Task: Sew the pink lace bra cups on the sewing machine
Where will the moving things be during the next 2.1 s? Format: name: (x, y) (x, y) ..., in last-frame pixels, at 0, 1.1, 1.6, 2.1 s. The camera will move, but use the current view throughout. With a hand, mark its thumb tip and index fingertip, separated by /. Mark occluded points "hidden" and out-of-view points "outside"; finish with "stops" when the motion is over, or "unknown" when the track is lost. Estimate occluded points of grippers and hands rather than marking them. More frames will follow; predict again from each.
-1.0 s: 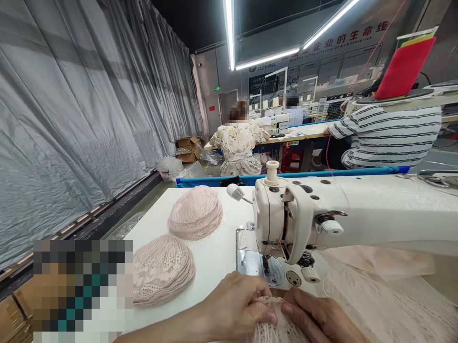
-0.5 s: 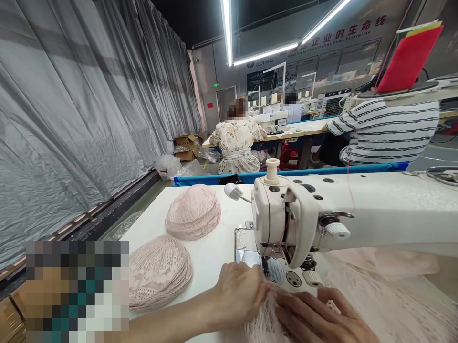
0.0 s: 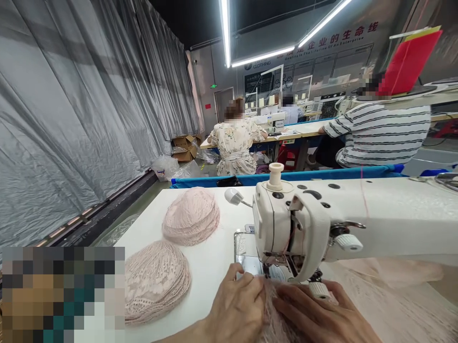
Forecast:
pink lace bra piece: (272, 313) (271, 298) (273, 297) (269, 290)
left hand: (270, 306)/(263, 304) (273, 317)/(269, 334) (277, 327)/outside (277, 317)/(274, 325)
right hand: (288, 331)/(274, 300) outside unknown

